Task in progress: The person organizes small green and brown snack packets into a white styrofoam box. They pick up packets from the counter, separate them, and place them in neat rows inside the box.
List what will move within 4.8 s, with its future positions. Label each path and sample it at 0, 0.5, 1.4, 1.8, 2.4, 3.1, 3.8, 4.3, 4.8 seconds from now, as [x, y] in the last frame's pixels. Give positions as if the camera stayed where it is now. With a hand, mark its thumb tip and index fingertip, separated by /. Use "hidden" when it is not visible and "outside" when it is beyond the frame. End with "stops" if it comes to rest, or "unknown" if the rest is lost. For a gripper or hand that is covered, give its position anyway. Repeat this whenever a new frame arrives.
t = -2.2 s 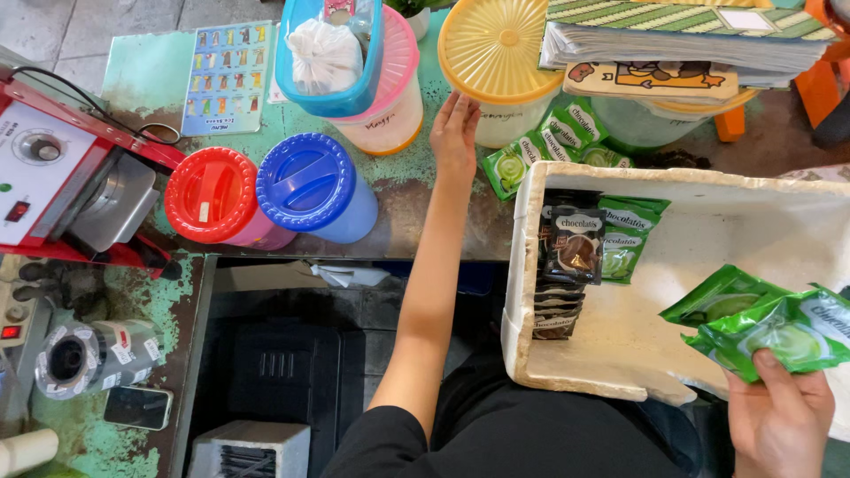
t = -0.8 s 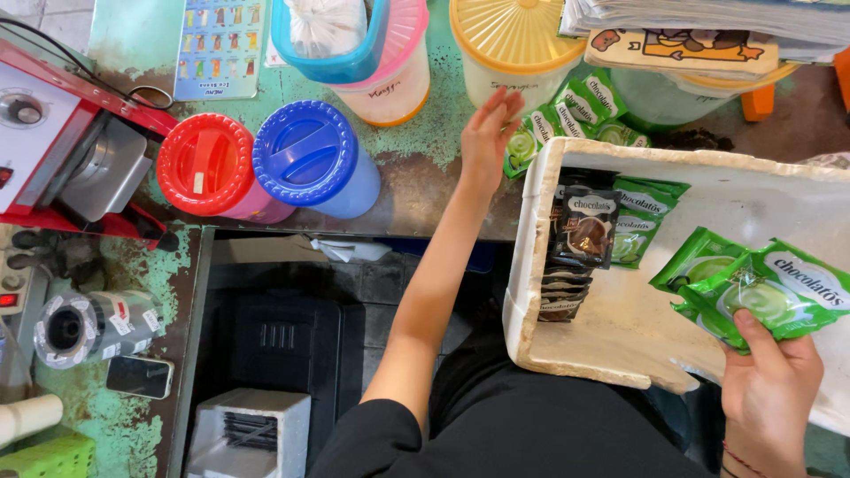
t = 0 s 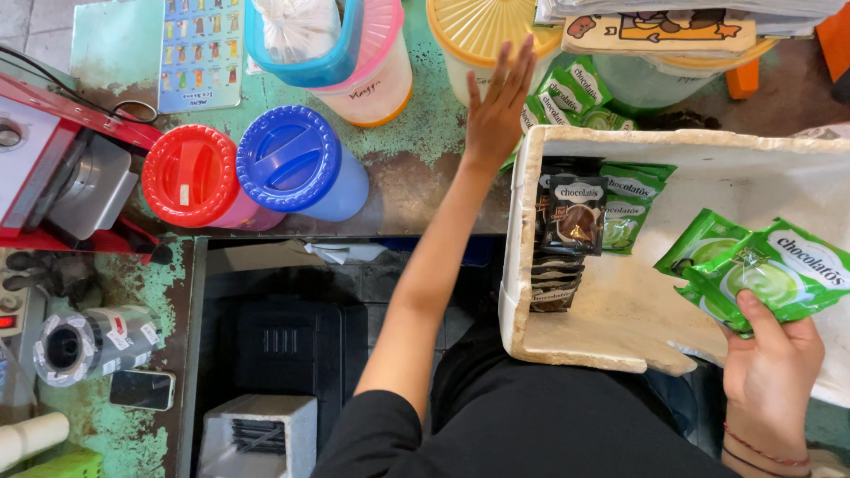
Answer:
white styrofoam box: [684, 259] [684, 259] [684, 259] [684, 259] [684, 259] [684, 259] [679, 260] [696, 254] [588, 257]
bunch of green Chocolatos packets: [757, 272] [769, 270] [776, 256] [733, 230] [636, 215] [655, 243] [636, 223] [625, 187] [625, 187]
left hand: [494, 98]/[528, 60] [541, 94]/[550, 58] [538, 98]/[537, 87] [453, 172]/[457, 194] [517, 248]/[525, 226] [586, 308]/[584, 247] [536, 266]/[519, 197] [532, 252]/[522, 189] [434, 297]/[419, 246]
right hand: [746, 301]/[756, 282] [740, 291]/[750, 273] [733, 295]/[746, 273] [709, 292]/[710, 271] [642, 266]/[641, 240] [592, 302]/[616, 215] [611, 248]/[639, 236] [818, 305]/outside [761, 284]/[775, 259]

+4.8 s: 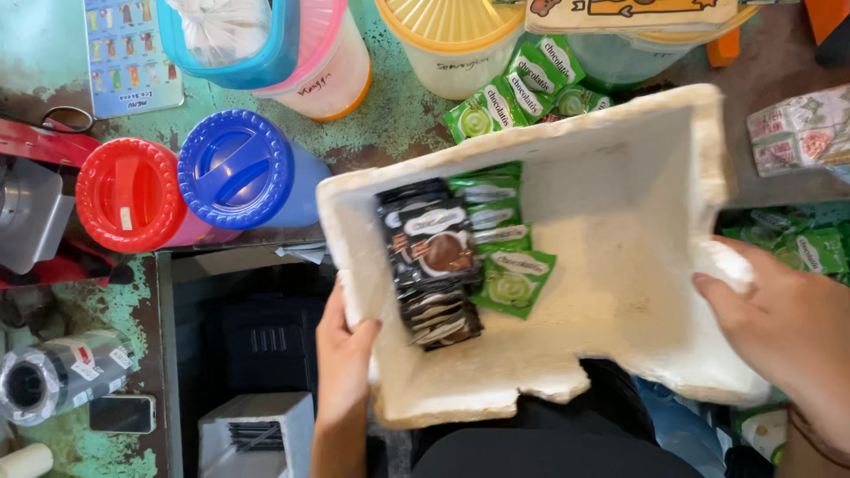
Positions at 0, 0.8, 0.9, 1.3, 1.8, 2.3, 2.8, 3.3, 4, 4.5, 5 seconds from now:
white styrofoam box: [538, 259] [425, 293] [427, 291] [426, 258] [418, 259] [424, 259] [417, 255] [420, 255] [411, 264] stops
brown Chocolatos packets: hidden [529, 134] [516, 141] [530, 125] [412, 328] [399, 366] [395, 351] stops
row of green Chocolatos packets: [515, 90] [515, 90] [515, 90] [515, 90] [515, 90] [515, 90] [515, 90] [515, 90] [480, 95] [479, 94] [555, 103]
left hand: [375, 323]/[356, 269] [379, 416]/[347, 393] [387, 412]/[355, 391] [389, 399]/[350, 381] [385, 407]/[341, 391] [385, 402]/[342, 389] [374, 398]/[332, 383] [371, 394]/[330, 378] [376, 394]/[340, 376] [377, 390]/[345, 371] [371, 393]/[335, 374]
right hand: [701, 286]/[716, 257] [539, 127]/[569, 124] [532, 133]/[553, 130] [531, 118]/[531, 99] [410, 342]/[382, 295] [387, 368]/[379, 353] [367, 319]/[365, 275] [369, 334]/[351, 305] [479, 116]/[496, 90] [465, 122]/[501, 75] [532, 144]/[541, 110]

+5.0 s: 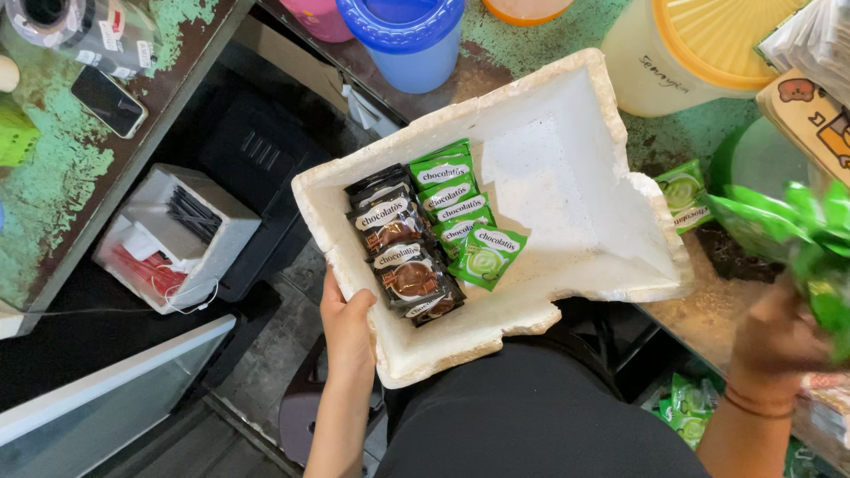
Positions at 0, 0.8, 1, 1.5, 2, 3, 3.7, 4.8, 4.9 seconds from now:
white styrofoam box: [491, 223] [498, 227] [498, 225] [496, 226] [500, 222] [503, 222] stops
row of green Chocolatos packets: [790, 232] [499, 251] [486, 251] [472, 236] [466, 239] [473, 240] [483, 244] [466, 235] [467, 238]
right hand: [745, 250]/[802, 235] [504, 252]/[516, 214] [490, 273]/[485, 236] [487, 267]/[499, 193] [481, 275]/[471, 226] [476, 271]/[517, 210] [492, 216]/[495, 200] [487, 258]/[473, 256] [486, 255]/[474, 254]

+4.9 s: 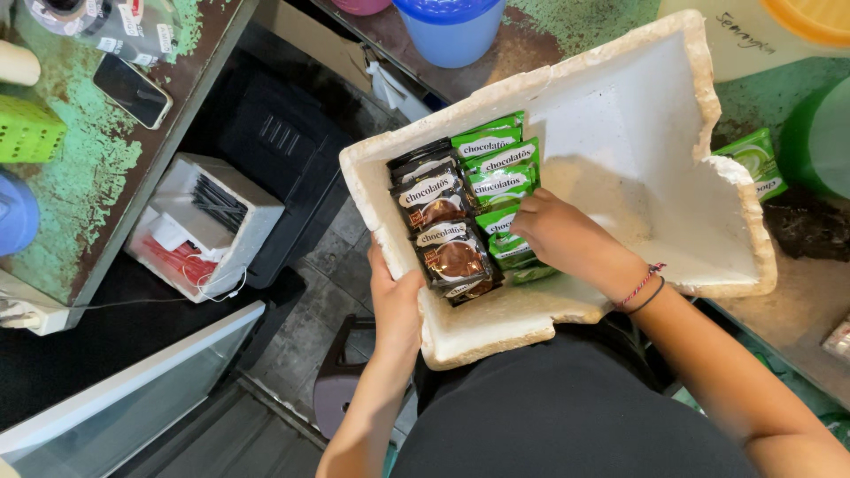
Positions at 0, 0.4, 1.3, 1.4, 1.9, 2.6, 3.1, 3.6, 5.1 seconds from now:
white styrofoam box: [555, 195] [556, 192] [549, 186] [550, 185] [549, 188] [546, 186] [545, 191] [532, 193] [530, 200]
row of green Chocolatos packets: [509, 218] [508, 215] [500, 215] [500, 215] [500, 219] [499, 217] [496, 223] [555, 178] [555, 178]
single green Chocolatos packet: [754, 163] [754, 163] [754, 163] [754, 163] [754, 163] [754, 163] [754, 163] [754, 163] [512, 265]
right hand: [530, 235]/[517, 234] [522, 237]/[519, 227] [548, 240]/[559, 219] [560, 219]/[562, 201] [543, 195]/[547, 188] [552, 210]/[548, 191] [527, 210]/[528, 150] outside [533, 299]/[516, 286]

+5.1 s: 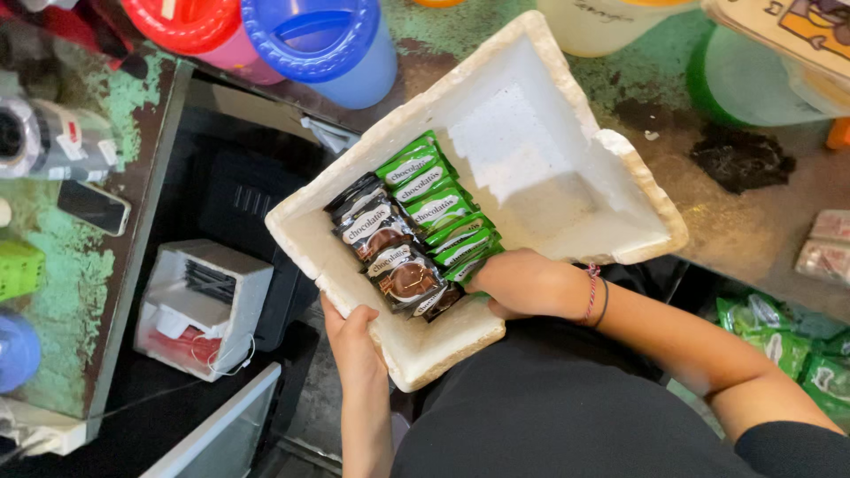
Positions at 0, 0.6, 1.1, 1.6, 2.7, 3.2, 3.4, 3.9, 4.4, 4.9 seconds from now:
white styrofoam box: [471, 206] [531, 175] [534, 162] [555, 167] [568, 159] [569, 161] [569, 162] [569, 164] [560, 189] [593, 202]
single green Chocolatos packet: [475, 270] [508, 266] [496, 232] [506, 223] [514, 234] stops
stack of green Chocolatos packets: [777, 351] [777, 351] [777, 351] [777, 351] [777, 351] outside outside outside outside [537, 297]
left hand: [372, 310]/[339, 265] [390, 263]/[369, 208] [384, 210]/[375, 146] [407, 207]/[390, 140] [492, 133]/[499, 85] unknown
right hand: [498, 299]/[481, 290] [541, 264]/[526, 255] [510, 238]/[539, 234] [515, 256]/[483, 245] [795, 459]/[779, 446] [824, 407]/[830, 436] [848, 422]/[834, 441] outside outside [547, 327]/[568, 334]

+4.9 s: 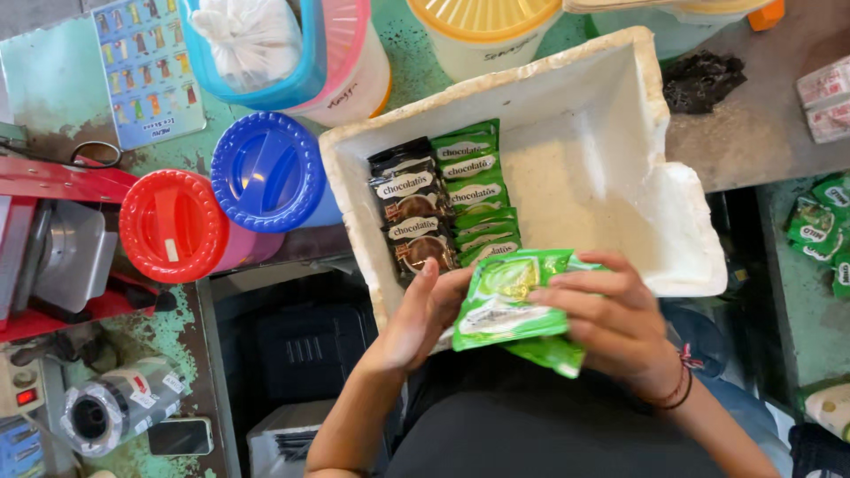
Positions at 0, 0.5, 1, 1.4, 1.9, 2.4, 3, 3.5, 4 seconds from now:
stack of green Chocolatos packets: [521, 305] [589, 270] [503, 274] [526, 253] [477, 276] [502, 296] [555, 221] [464, 171] [469, 163]
left hand: [442, 269]/[491, 265] [429, 259]/[416, 245] [466, 286]/[461, 253] [450, 280]/[431, 268] [475, 300]/[468, 254] [495, 332]/[482, 250] [457, 275]/[399, 213] [405, 235]/[355, 197] [407, 226]/[362, 187]
right hand: [544, 323]/[559, 318] [608, 266]/[605, 241] [537, 285]/[529, 277] [573, 231]/[560, 219] [486, 279]/[530, 208] [486, 281]/[492, 264] [528, 231]/[538, 192] [473, 162]/[494, 143] [533, 123]/[545, 100]

